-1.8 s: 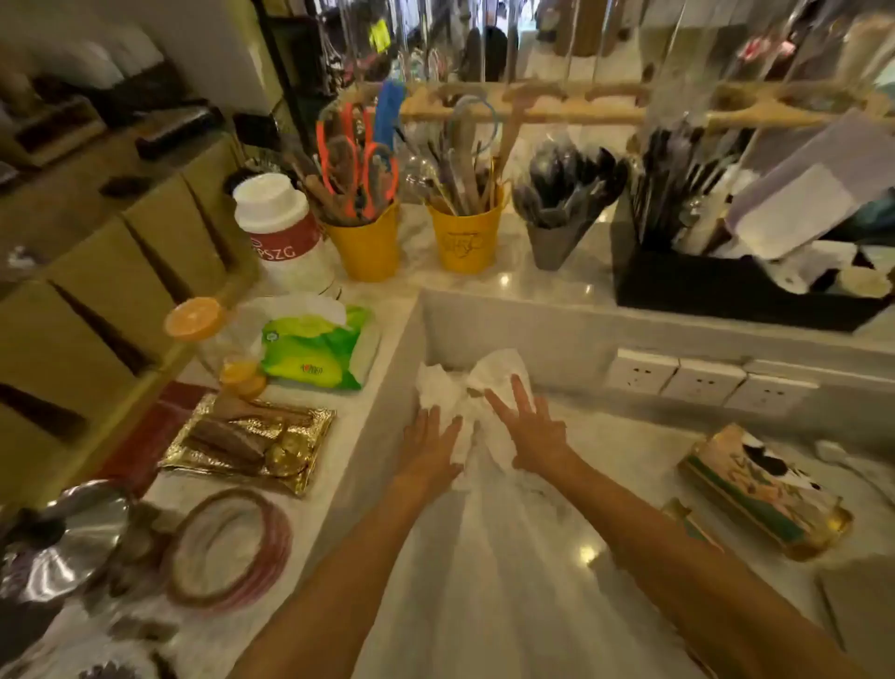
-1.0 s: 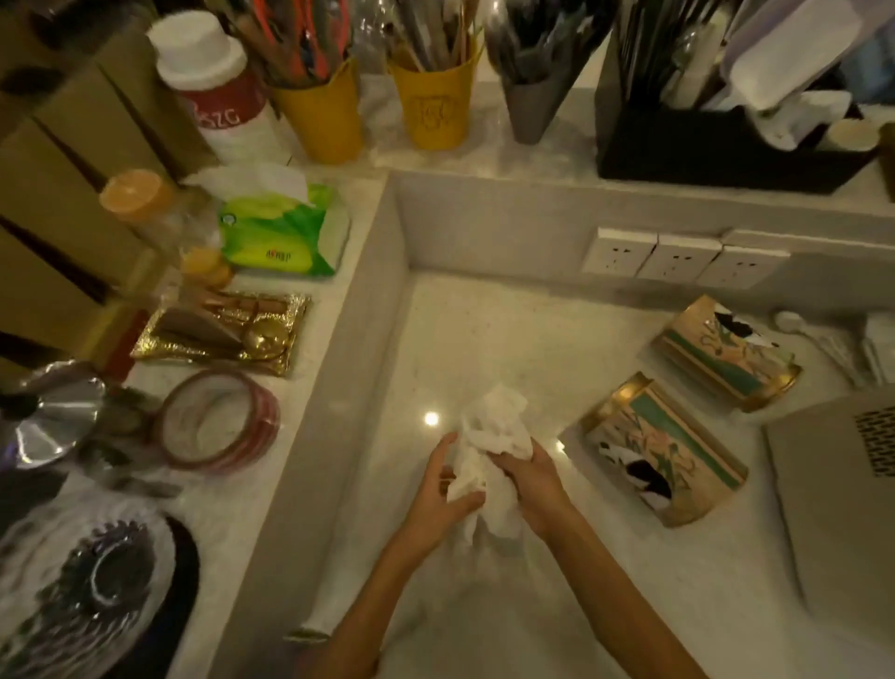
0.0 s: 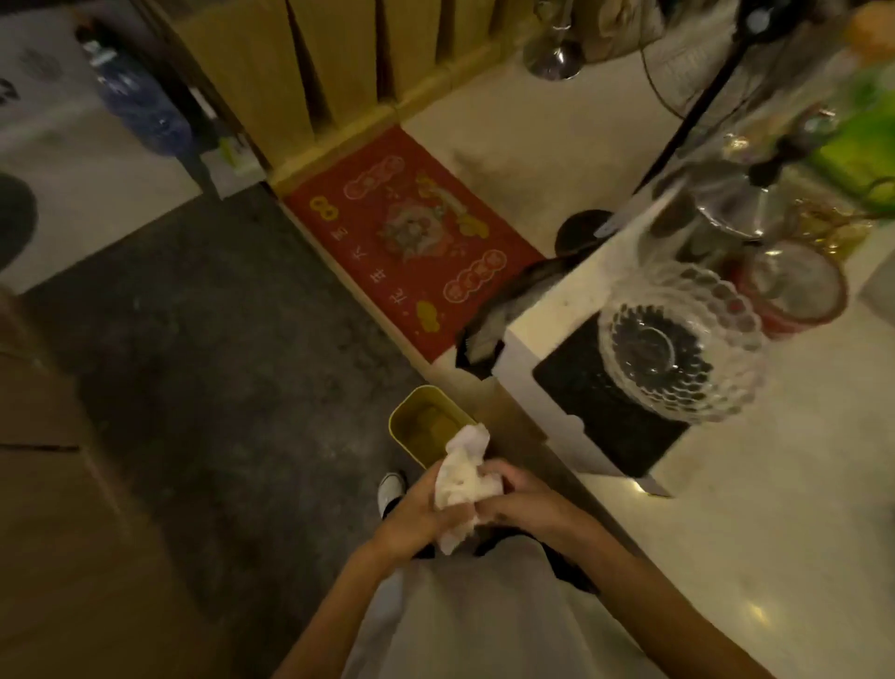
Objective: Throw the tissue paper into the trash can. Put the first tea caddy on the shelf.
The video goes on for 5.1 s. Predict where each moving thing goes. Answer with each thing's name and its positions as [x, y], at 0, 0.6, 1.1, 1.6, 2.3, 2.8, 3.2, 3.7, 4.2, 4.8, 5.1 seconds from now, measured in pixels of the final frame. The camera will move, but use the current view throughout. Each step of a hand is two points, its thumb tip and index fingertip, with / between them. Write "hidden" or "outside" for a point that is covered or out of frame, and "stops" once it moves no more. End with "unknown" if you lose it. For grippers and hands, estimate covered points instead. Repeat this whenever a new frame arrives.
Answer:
white tissue paper: [464, 484] [432, 449] [443, 435] [439, 436] [439, 436] [439, 436] [439, 436] [439, 436] [439, 436] [439, 436] hidden
gold panda tea caddy: outside outside outside outside outside outside outside outside [869, 656] outside outside
left hand: [467, 503]/[463, 460] [409, 429]/[415, 419] [428, 432]/[425, 414] [355, 392]/[350, 405] [613, 656]/[596, 651] outside outside outside outside/[855, 668] outside outside
right hand: [490, 466]/[507, 449] [422, 434]/[427, 424] [433, 432]/[449, 416] [424, 408]/[427, 428] outside outside outside outside outside/[858, 646] outside unknown

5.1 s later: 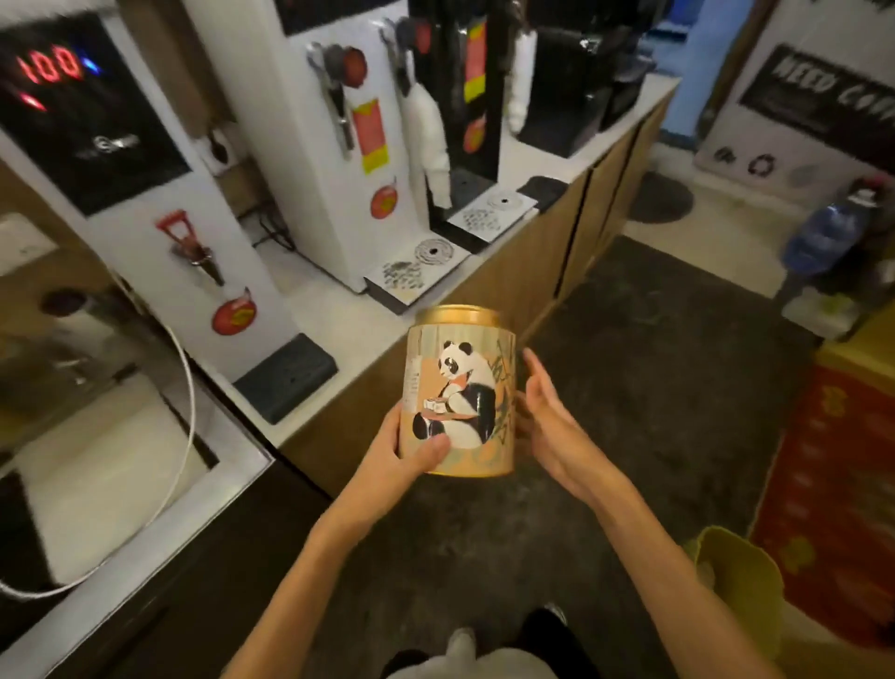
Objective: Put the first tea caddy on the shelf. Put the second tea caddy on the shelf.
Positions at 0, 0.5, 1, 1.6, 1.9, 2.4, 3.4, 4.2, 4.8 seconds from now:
gold panda tea caddy: [460, 392] outside outside outside outside stops
left hand: [453, 438]/[432, 397] outside outside outside outside outside outside [660, 23]/[651, 34] outside
right hand: [525, 379]/[524, 343] outside outside outside outside outside outside outside/[751, 11] outside

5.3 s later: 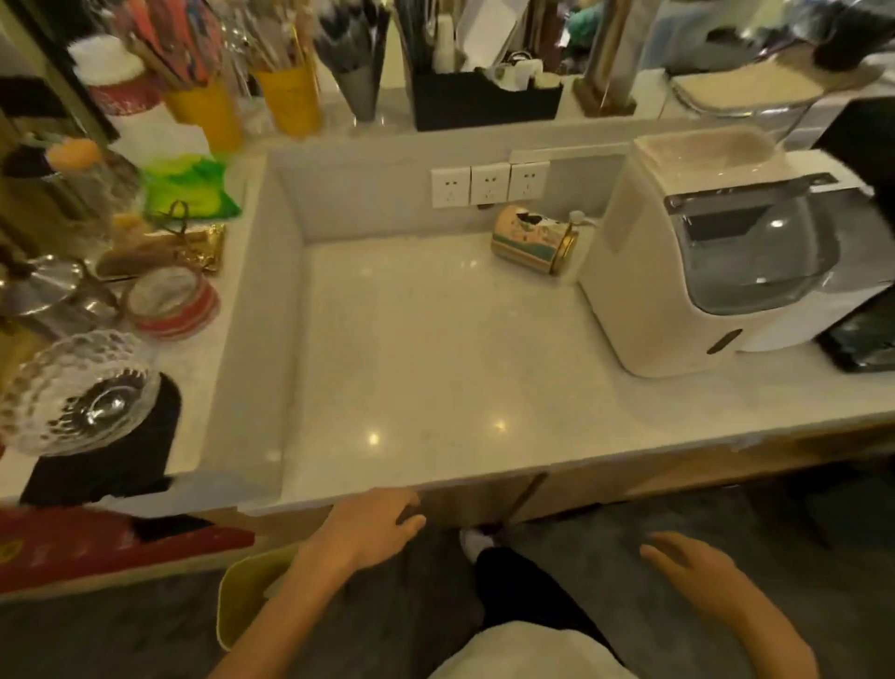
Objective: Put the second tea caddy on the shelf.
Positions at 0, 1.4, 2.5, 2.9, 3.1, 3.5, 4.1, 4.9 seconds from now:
gold panda tea caddy: [533, 239] [466, 327] hidden hidden hidden hidden hidden hidden
left hand: [426, 514]/[422, 501] [480, 340]/[430, 339] unknown
right hand: [632, 545]/[645, 543] [449, 308]/[464, 299] unknown

